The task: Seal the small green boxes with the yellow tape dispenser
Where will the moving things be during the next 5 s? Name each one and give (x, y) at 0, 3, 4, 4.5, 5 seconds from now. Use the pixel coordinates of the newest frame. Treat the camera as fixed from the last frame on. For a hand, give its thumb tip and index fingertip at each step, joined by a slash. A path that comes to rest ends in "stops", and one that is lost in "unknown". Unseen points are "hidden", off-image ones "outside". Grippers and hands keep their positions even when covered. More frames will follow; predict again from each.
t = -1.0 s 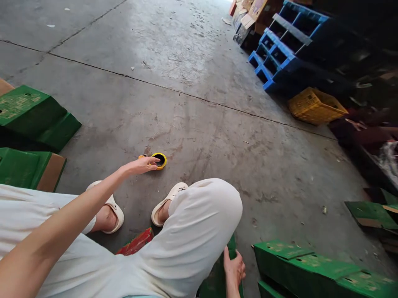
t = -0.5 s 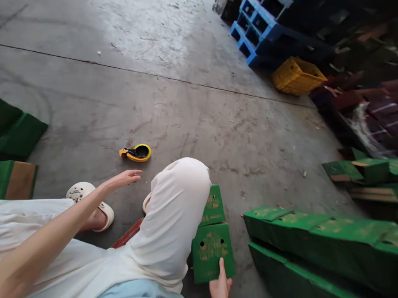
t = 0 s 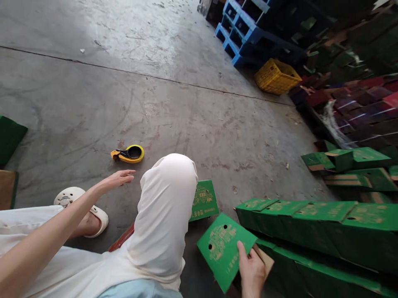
small green cardboard box: (231, 251) (120, 171) (118, 167) (118, 169) (121, 168)
left hand: (137, 176)/(136, 172) (97, 173)/(74, 167) (95, 170)/(77, 161) (93, 173)/(77, 165) (97, 172)/(82, 162)
right hand: (240, 242)/(239, 248) (164, 153)/(164, 151) (117, 162)/(115, 159) (103, 173)/(102, 176) (101, 162)/(103, 164)

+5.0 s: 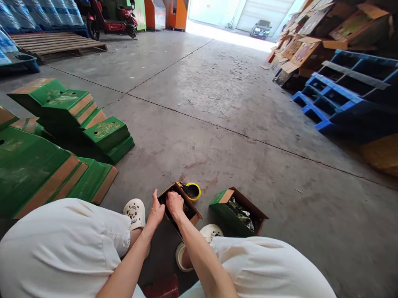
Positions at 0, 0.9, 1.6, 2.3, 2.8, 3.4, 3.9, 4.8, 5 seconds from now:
left hand: (161, 205)/(154, 190) (162, 205)/(156, 190) (161, 206)/(154, 192) (161, 207)/(156, 194) (175, 206)/(180, 199) (179, 206)/(181, 201) (177, 208)/(180, 200) (173, 219)/(182, 208) (171, 214)/(181, 208)
right hand: (169, 198)/(167, 199) (171, 210)/(168, 213) (170, 212)/(168, 211) (176, 216)/(176, 204) (181, 209)/(176, 201) (189, 219)/(183, 215) unknown

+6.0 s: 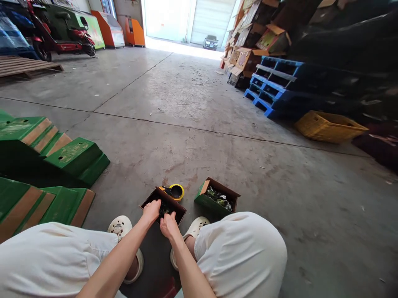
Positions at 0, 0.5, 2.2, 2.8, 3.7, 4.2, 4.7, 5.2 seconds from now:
small green cardboard box: (163, 209) (163, 209) (163, 209) (164, 208) (161, 213) (162, 215) (161, 213) (155, 204)
left hand: (155, 211)/(160, 206) (143, 198)/(149, 195) (154, 212)/(155, 198) (153, 202)/(148, 196) (153, 205)/(149, 195) (155, 204)/(151, 195) (155, 197)/(153, 194) (145, 191)/(142, 187)
right hand: (163, 219)/(161, 219) (187, 218)/(184, 212) (164, 220)/(164, 222) (180, 204)/(184, 203) (175, 209)/(173, 210) (166, 222)/(164, 218) (168, 219)/(174, 210) (164, 206)/(165, 196)

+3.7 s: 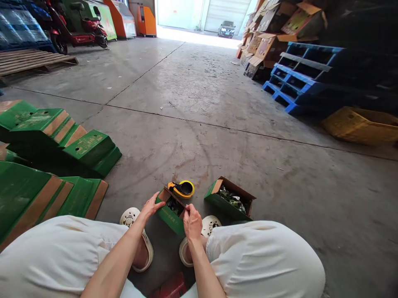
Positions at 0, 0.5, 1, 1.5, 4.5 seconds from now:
small green cardboard box: (172, 212) (173, 214) (172, 212) (165, 202) (164, 198)
left hand: (164, 203)/(160, 192) (166, 202)/(162, 192) (166, 195)/(164, 192) (157, 188)/(154, 184) (169, 202)/(170, 192)
right hand: (187, 209)/(184, 210) (177, 222)/(175, 216) (179, 218)/(185, 210) (175, 205)/(177, 195) unknown

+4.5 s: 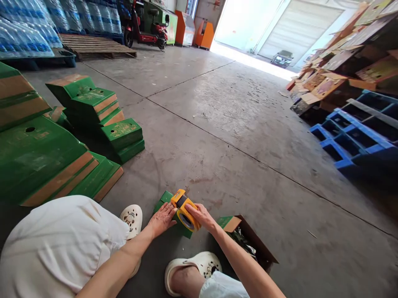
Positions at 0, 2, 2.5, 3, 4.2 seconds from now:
left hand: (174, 219)/(179, 209) (166, 214)/(170, 189) (162, 221)/(170, 190) (166, 184)/(164, 191) (167, 197)/(164, 197)

